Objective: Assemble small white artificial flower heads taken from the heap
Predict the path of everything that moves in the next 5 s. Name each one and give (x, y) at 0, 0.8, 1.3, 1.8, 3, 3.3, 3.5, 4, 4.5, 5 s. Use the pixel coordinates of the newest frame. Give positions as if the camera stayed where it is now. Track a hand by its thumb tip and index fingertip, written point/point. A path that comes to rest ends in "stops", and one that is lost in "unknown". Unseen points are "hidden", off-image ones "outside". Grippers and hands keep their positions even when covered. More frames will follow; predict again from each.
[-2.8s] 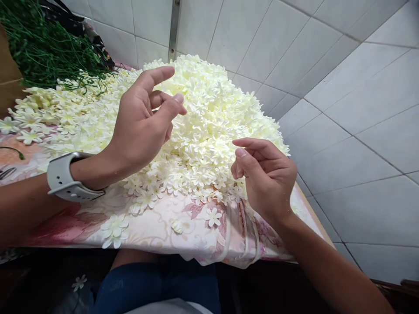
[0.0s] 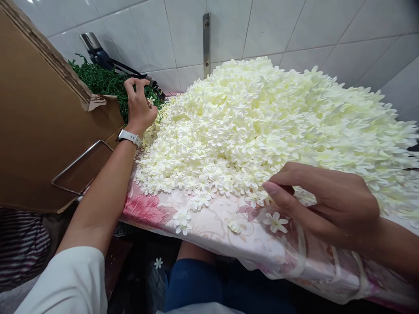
small white artificial flower head: hidden hidden hidden hidden hidden (190, 83) (275, 138) (280, 162) (276, 178) (279, 162)
right hand: (268, 185)/(274, 197) (266, 189)/(274, 200) (267, 189)/(272, 200) (266, 191)/(269, 202) (267, 190)/(270, 200) (278, 179)/(279, 189) (301, 162)/(291, 178) (292, 165)/(286, 177) (281, 180)/(289, 197) (286, 165)/(293, 181)

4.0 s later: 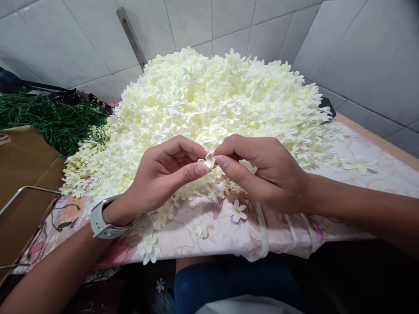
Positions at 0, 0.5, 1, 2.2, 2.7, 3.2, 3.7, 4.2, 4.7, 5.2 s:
small white artificial flower head: (209, 161) (207, 180) (206, 162) (213, 183) (207, 165) (213, 180) (210, 169) (213, 176) (213, 174) (208, 162)
left hand: (211, 165)/(212, 161) (220, 180)/(207, 182) (211, 169)/(203, 165) (219, 179)/(207, 190) (219, 177)/(205, 191) (232, 203)/(200, 201) (224, 185)/(206, 187) (220, 185)/(207, 188) (218, 180)/(200, 185) (214, 171)/(197, 182)
right hand: (220, 161)/(220, 174) (213, 181)/(225, 196) (214, 163)/(225, 177) (211, 185)/(236, 198) (204, 172)/(223, 168) (210, 183)/(226, 182) (209, 160)/(223, 168) (206, 182)/(226, 176) (208, 174)/(226, 178) (209, 164)/(224, 160)

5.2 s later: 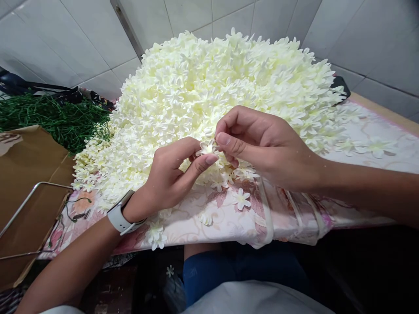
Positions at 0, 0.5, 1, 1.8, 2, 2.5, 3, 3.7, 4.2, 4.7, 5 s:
small white artificial flower head: (209, 149) (214, 167) (213, 155) (216, 169) (215, 172) (210, 148) (217, 171) (206, 151) (212, 152) (209, 146) (208, 137)
left hand: (215, 158)/(199, 170) (210, 170)/(203, 182) (229, 179)/(213, 162) (225, 181)/(215, 181) (226, 184)/(210, 185) (218, 164)/(209, 155) (209, 168)/(207, 180) (220, 161)/(207, 165) (220, 163)/(210, 169) (217, 159)/(210, 160) (208, 145)/(208, 148)
right hand: (209, 149)/(225, 146) (210, 172)/(228, 173) (205, 149)/(221, 149) (209, 174)/(224, 169) (207, 182)/(227, 179) (207, 155)/(225, 150) (209, 180)/(228, 177) (206, 167)/(220, 162) (210, 169)/(231, 162) (214, 151)/(225, 156) (216, 141)/(226, 140)

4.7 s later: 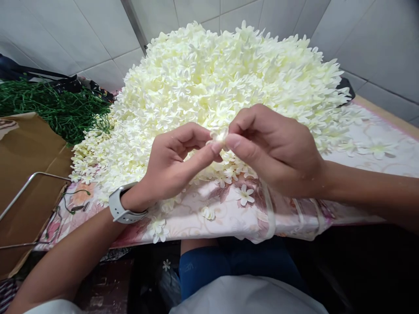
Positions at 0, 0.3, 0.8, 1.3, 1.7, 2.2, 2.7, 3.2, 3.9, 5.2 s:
small white artificial flower head: (219, 140) (219, 130) (223, 133) (223, 132) (215, 132) (218, 151) (220, 148) (223, 142) (228, 147) (219, 145)
left hand: (226, 153)/(219, 154) (218, 139)/(218, 142) (220, 151)/(227, 130) (217, 145)/(219, 125) (216, 143)/(216, 128) (228, 151)/(214, 150) (226, 143)/(214, 147) (220, 145)/(223, 141) (225, 153)/(224, 159) unknown
right hand: (225, 145)/(235, 151) (227, 134)/(237, 134) (223, 131)/(232, 145) (220, 144)/(244, 145) (222, 151)/(230, 145) (222, 169)/(221, 162) (222, 162)/(227, 161) (229, 154)/(234, 165) (231, 156)/(236, 159) (226, 156)/(227, 162)

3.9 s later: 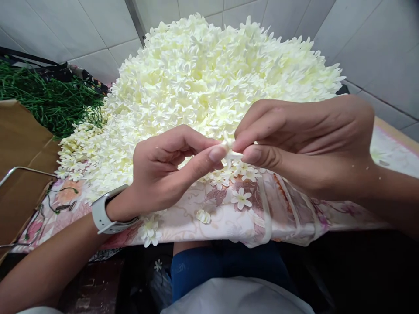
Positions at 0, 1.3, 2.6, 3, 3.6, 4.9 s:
small white artificial flower head: (230, 149) (220, 146) (218, 157) (217, 163) stops
right hand: (233, 159)/(238, 163) (227, 158)/(228, 166) (224, 162)/(222, 158) (221, 175)/(224, 182) (222, 169)/(229, 180) (221, 170)/(228, 180)

